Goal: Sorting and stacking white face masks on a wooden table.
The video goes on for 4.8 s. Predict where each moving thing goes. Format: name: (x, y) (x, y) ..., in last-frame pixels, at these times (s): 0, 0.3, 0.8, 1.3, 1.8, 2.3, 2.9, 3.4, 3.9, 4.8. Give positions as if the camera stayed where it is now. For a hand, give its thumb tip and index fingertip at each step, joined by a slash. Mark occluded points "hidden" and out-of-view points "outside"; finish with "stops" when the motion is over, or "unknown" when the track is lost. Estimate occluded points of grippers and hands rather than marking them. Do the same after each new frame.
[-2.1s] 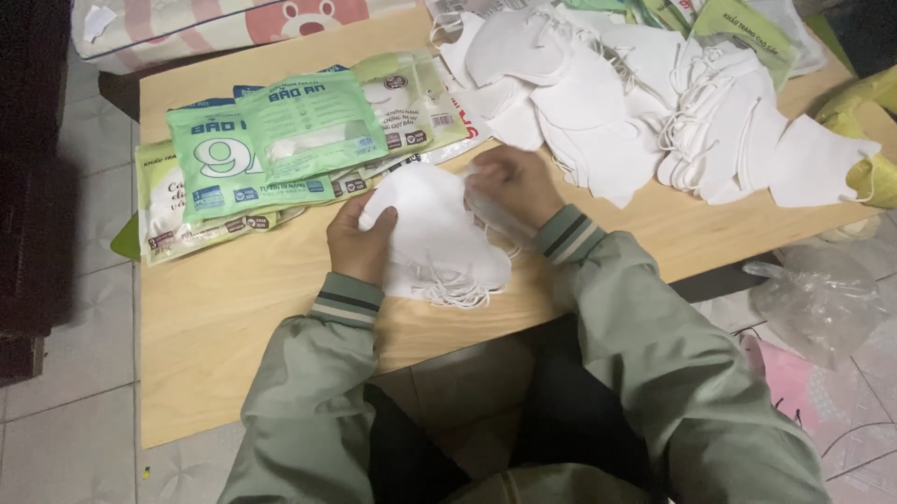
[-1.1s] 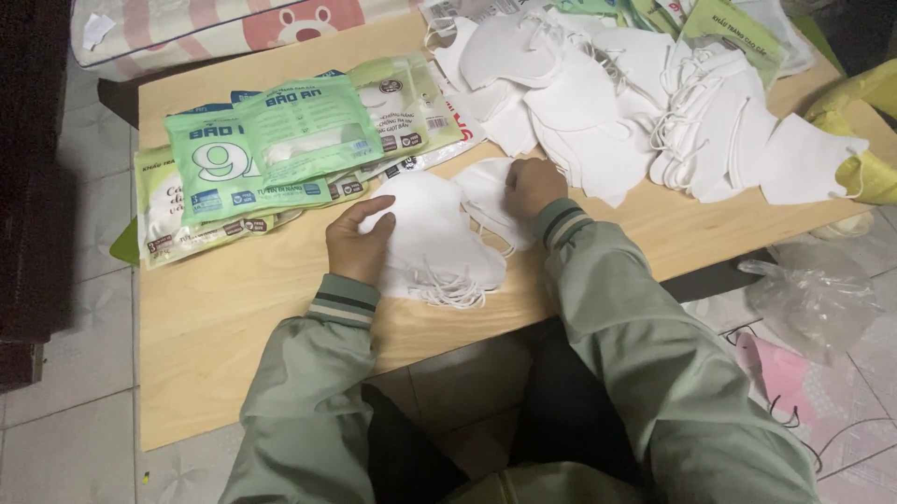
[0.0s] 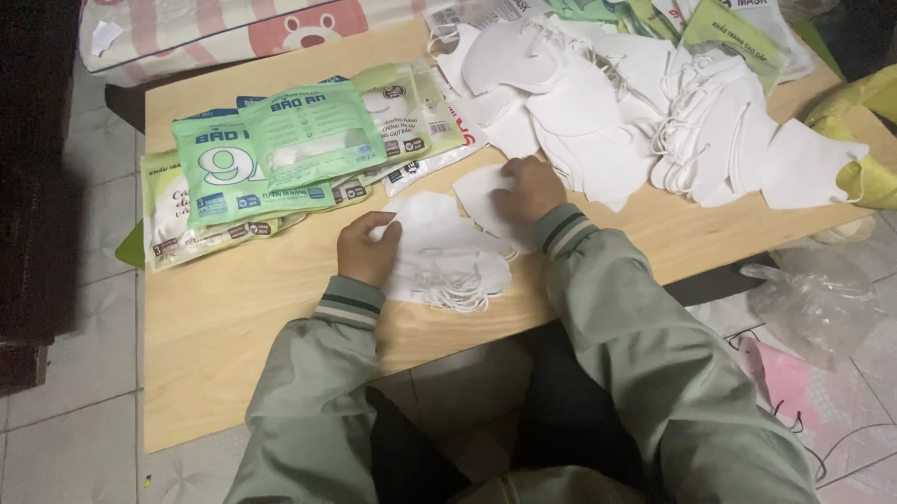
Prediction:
stack of white face masks: (432, 228) (434, 223) (428, 210) (426, 226) (358, 172) (374, 181) (429, 232) (432, 237) (426, 249) (423, 249)
stack of white face masks: (448, 277) (448, 277) (448, 277) (448, 277) (432, 264) (499, 210) (524, 198) stops
white face mask: (486, 199) (488, 198) (510, 174) (436, 216) hidden hidden hidden hidden hidden hidden
white face mask: hidden hidden hidden hidden hidden hidden hidden (516, 158) (460, 200) (456, 200)
left hand: (395, 225)/(395, 215) (393, 226)/(393, 217) (382, 213)/(384, 199) (380, 208)/(398, 204) (308, 194)/(304, 191) (322, 194)/(313, 184) (392, 219)/(399, 209) (397, 221)/(402, 204) (394, 216)/(392, 193) (384, 210)/(393, 197)
right hand: (498, 192)/(503, 173) (503, 200)/(510, 177) (529, 160)/(524, 152) (458, 200)/(452, 193) (410, 252)/(405, 213) (479, 251)/(455, 206) (520, 177)/(555, 133) (540, 157)/(553, 132) (480, 166)/(484, 143) (481, 157)/(475, 151)

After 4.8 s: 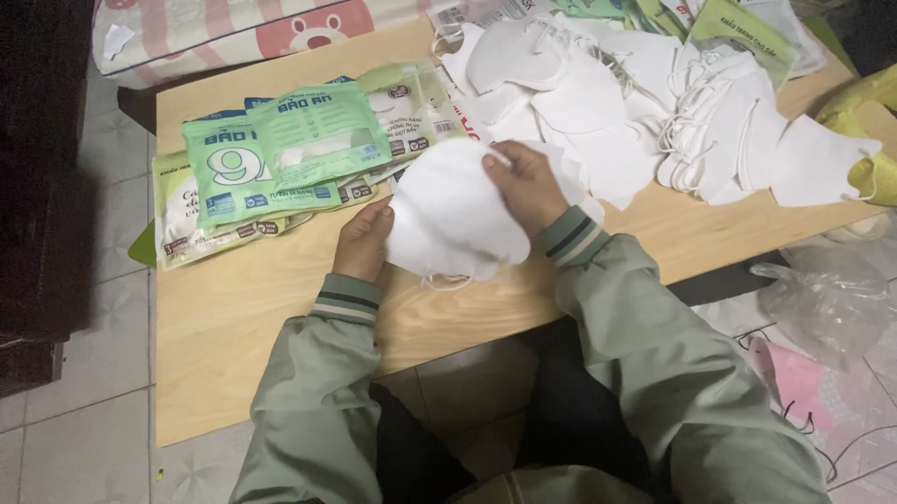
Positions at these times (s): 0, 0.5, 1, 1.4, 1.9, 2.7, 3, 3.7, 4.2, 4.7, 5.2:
white face mask: hidden hidden (516, 166) (505, 151) (442, 233) hidden hidden hidden hidden hidden hidden
white face mask: hidden hidden hidden hidden hidden (512, 168) (506, 146) (439, 234) hidden hidden hidden
white face mask: hidden hidden hidden hidden hidden hidden hidden hidden (509, 173) (489, 160) (441, 236)
left hand: (388, 210)/(397, 198) (401, 218)/(394, 196) (409, 224)/(408, 200) (401, 222)/(399, 200) (396, 208)/(397, 201) (403, 222)/(398, 201) (401, 225)/(404, 201) (401, 218)/(399, 201) (403, 224)/(407, 206) (399, 211)/(404, 205) (399, 223)/(398, 211)
right hand: (484, 157)/(479, 150) (460, 172)/(459, 168) (540, 174)/(560, 136) (534, 134)/(544, 132) (457, 217)/(461, 208) (542, 172)/(556, 140) (533, 141)/(542, 109) (459, 207)/(458, 182) (538, 183)/(551, 152) (512, 172)/(517, 155) (467, 209)/(464, 196)

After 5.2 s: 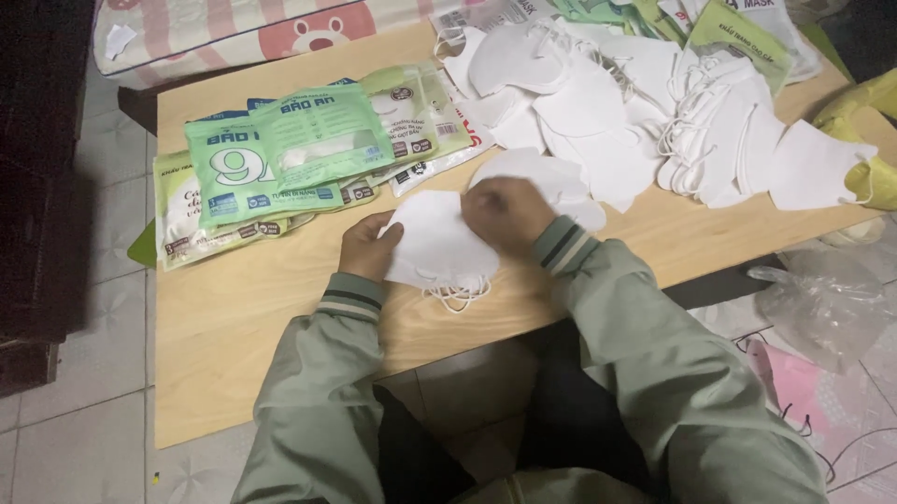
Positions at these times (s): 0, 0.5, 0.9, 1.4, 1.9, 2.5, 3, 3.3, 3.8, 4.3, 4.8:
stack of white face masks: (439, 244) (440, 246) (438, 246) (440, 249) (441, 251) (432, 259) (443, 250) (442, 252) (426, 253) (375, 252) (403, 241)
white face mask: hidden (510, 176) (494, 171) (443, 245) hidden hidden hidden hidden hidden hidden hidden
white face mask: hidden hidden hidden hidden (523, 184) (478, 212) (446, 245) hidden hidden hidden hidden
white face mask: hidden hidden hidden hidden hidden hidden hidden (520, 184) (513, 175) (392, 232) (403, 234)
left hand: (399, 225)/(398, 213) (401, 228)/(405, 210) (398, 217)/(403, 208) (404, 229)/(401, 214) (404, 230)/(410, 214) (396, 197)/(414, 215) (404, 225)/(404, 217) (403, 226)/(405, 218) (385, 226)/(383, 218) (348, 217)/(350, 208) (378, 225)/(371, 213)
right hand: (467, 211)/(464, 199) (541, 186)/(555, 167) (522, 185)/(528, 175) (468, 222)/(468, 215) (553, 178)/(575, 156) (498, 170)/(496, 158) (507, 158)/(503, 148) (540, 177)/(565, 149) (533, 149)/(536, 134) (430, 203)/(422, 191) (514, 156)/(507, 146)

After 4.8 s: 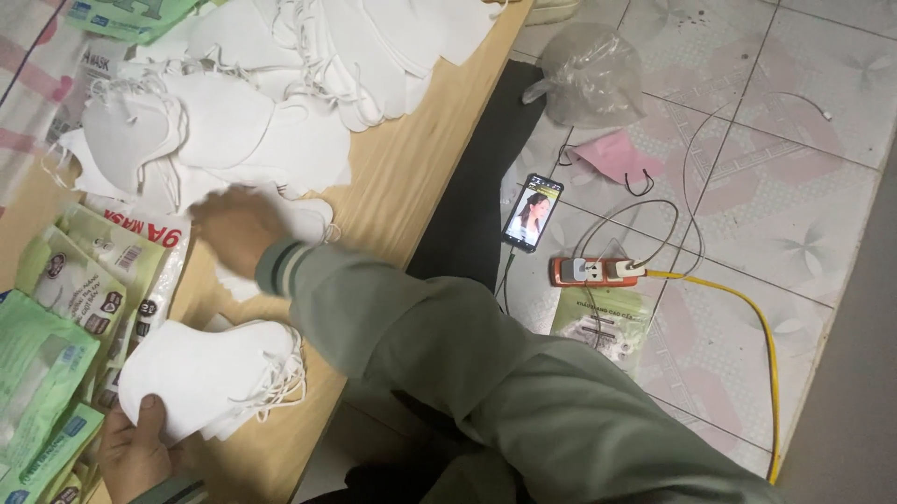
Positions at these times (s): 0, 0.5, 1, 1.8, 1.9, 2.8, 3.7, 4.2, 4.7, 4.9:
stack of white face masks: (203, 375) (207, 379) (211, 377) (218, 375) (217, 376) (217, 373) (212, 401) (216, 376) stops
white face mask: hidden (249, 241) (235, 235) (221, 357) hidden hidden hidden hidden hidden hidden
white face mask: hidden hidden hidden hidden hidden (246, 245) (197, 386) hidden hidden hidden
left hand: (154, 396)/(144, 387) (154, 398)/(151, 380) (159, 400)/(157, 388) (161, 395)/(161, 379) (159, 395)/(157, 381) (165, 391)/(165, 390) (154, 391)/(154, 376) (170, 393)/(158, 383) (168, 393)/(153, 379) (171, 392)/(160, 381)
right hand: (204, 225)/(193, 219) (242, 227)/(248, 179) (229, 199)/(221, 189) (166, 315)/(157, 305) (198, 254)/(184, 240) (263, 214)/(247, 226) (179, 355)/(160, 344) (260, 231)/(249, 209) (266, 227)/(247, 212) (265, 230)/(250, 216)

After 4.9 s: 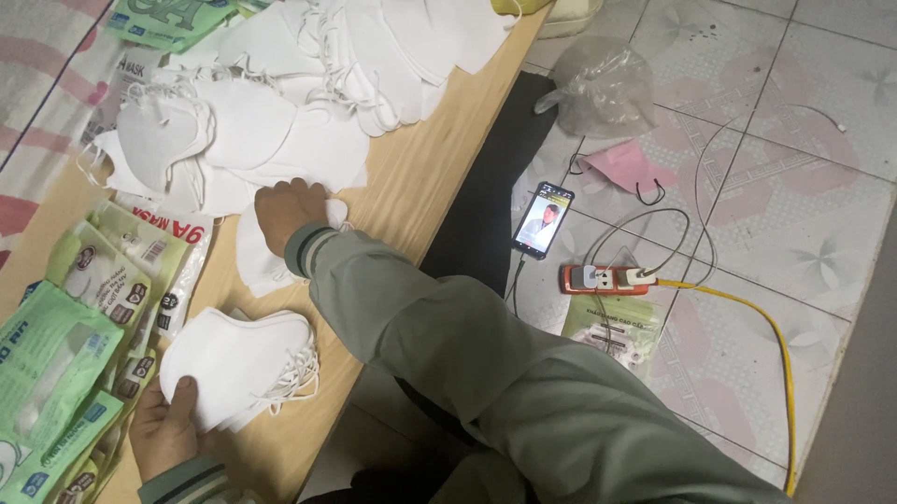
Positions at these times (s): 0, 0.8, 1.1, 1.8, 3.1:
stack of white face masks: (234, 365) (244, 376) (246, 376) (246, 355) (226, 386)
white face mask: (262, 245) (216, 343) (234, 361) hidden hidden
white face mask: hidden hidden hidden (272, 230) (192, 333)
left hand: (190, 380)/(180, 369) (179, 378)/(172, 364) (186, 367)/(178, 356) (203, 376)/(177, 356) (111, 407)/(174, 377)
right hand: (286, 226)/(272, 213) (208, 313)/(208, 300) (216, 340)/(208, 325) (295, 218)/(287, 184) (190, 315)/(177, 299)

